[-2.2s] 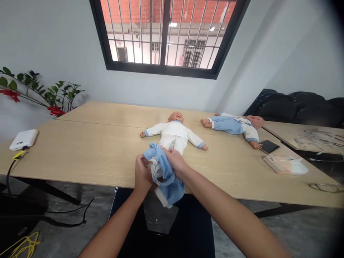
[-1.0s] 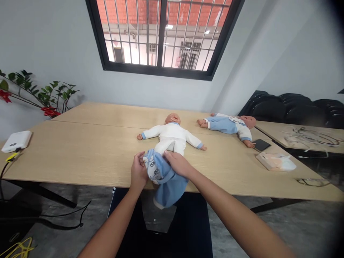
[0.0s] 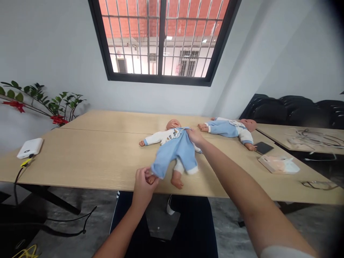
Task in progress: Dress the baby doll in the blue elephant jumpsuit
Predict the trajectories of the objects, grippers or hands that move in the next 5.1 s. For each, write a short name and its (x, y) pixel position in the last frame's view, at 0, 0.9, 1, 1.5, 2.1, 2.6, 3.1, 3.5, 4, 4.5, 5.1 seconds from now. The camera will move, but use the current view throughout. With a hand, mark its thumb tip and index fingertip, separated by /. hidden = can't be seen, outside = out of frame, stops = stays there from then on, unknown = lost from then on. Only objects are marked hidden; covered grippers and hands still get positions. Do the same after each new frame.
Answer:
blue elephant jumpsuit: (175, 151) (177, 151) (178, 151) (175, 151) (176, 152) (173, 151) (171, 150) (173, 150) (175, 153) (175, 156) (173, 165)
left hand: (157, 178)/(150, 169) (166, 144)/(165, 143) (171, 147)/(169, 145) (159, 139)/(161, 137) (161, 144)/(161, 142) (156, 138)/(155, 137) (157, 139)/(155, 135) (172, 137)/(170, 130) (175, 141)/(169, 141) (181, 139)/(179, 137) (173, 156)/(179, 154)
right hand: (187, 129)/(184, 133) (158, 181)/(159, 166) (164, 185)/(162, 170) (168, 187)/(163, 172) (169, 188)/(164, 173) (170, 188)/(166, 174) (169, 188)/(165, 174) (168, 190)/(163, 174) (209, 168)/(202, 167) (186, 158)/(180, 159) (187, 160)/(179, 161)

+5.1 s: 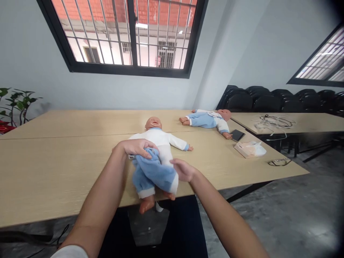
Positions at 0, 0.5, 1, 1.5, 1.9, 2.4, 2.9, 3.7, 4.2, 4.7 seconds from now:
blue elephant jumpsuit: (153, 169) (160, 181) (163, 175) (166, 168) (166, 164) (168, 160) (168, 160) (165, 153) stops
left hand: (151, 159)/(159, 155) (164, 180)/(173, 173) unknown
right hand: (169, 160)/(161, 162) (175, 140)/(172, 141) (164, 147)/(173, 136) (171, 149)/(167, 140) (179, 153)/(176, 149) (188, 182)/(184, 176) (180, 175)/(181, 176) (194, 181)/(193, 176) (193, 181)/(191, 176) (173, 196)/(176, 184)

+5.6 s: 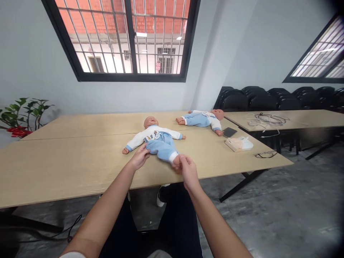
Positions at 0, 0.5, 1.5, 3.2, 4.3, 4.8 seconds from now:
blue elephant jumpsuit: (160, 145) (160, 144) (162, 145) (155, 146) (150, 147) (149, 144)
left hand: (152, 149)/(152, 143) (150, 148)/(151, 144) (155, 148)/(153, 148) (137, 164)/(132, 157) (154, 174)/(150, 168) (140, 159)/(139, 159)
right hand: (179, 154)/(177, 156) (181, 152)/(179, 155) (186, 153)/(185, 154) (171, 172)/(168, 169) (163, 153)/(162, 148) (157, 150)/(157, 149)

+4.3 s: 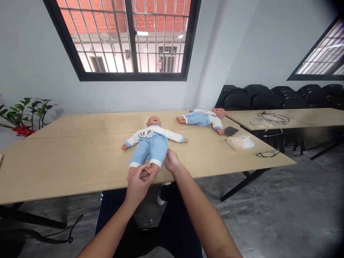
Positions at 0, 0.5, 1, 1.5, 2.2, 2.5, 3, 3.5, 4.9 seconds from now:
left hand: (154, 172)/(150, 166) (140, 157)/(139, 157) (129, 151)/(131, 153) (127, 162)/(126, 159) (146, 177)/(143, 172) (167, 186)/(164, 182) (170, 189)/(166, 184) (170, 185)/(167, 178) (145, 182)/(139, 172)
right hand: (163, 151)/(162, 146) (158, 149)/(158, 148) (159, 150)/(160, 147) (166, 144)/(166, 144) (167, 143)/(169, 142) (169, 140)/(166, 145) (165, 143)/(164, 141) stops

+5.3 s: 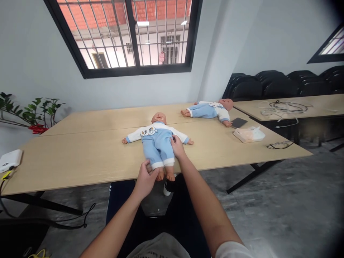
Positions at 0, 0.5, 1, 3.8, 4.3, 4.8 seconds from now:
left hand: (157, 167)/(150, 160) (155, 154)/(149, 150) (147, 146)/(148, 147) (170, 168)/(175, 164) (161, 160)/(172, 158) (161, 165)/(172, 164)

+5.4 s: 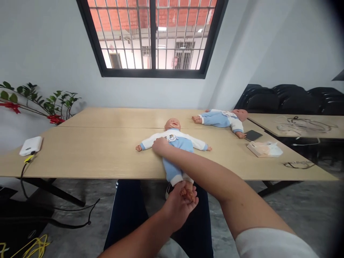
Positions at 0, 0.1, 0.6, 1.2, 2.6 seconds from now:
baby doll in white onesie: (174, 142) (174, 143) (172, 140) (172, 137) (173, 135)
left hand: (184, 181)/(188, 187) (184, 181)/(188, 185) (176, 173)/(182, 178) (170, 165)/(178, 167) unknown
right hand: (156, 148)/(155, 149) (157, 146)/(156, 147) (155, 146)/(156, 142) (189, 150)/(188, 148) (185, 146)/(187, 139)

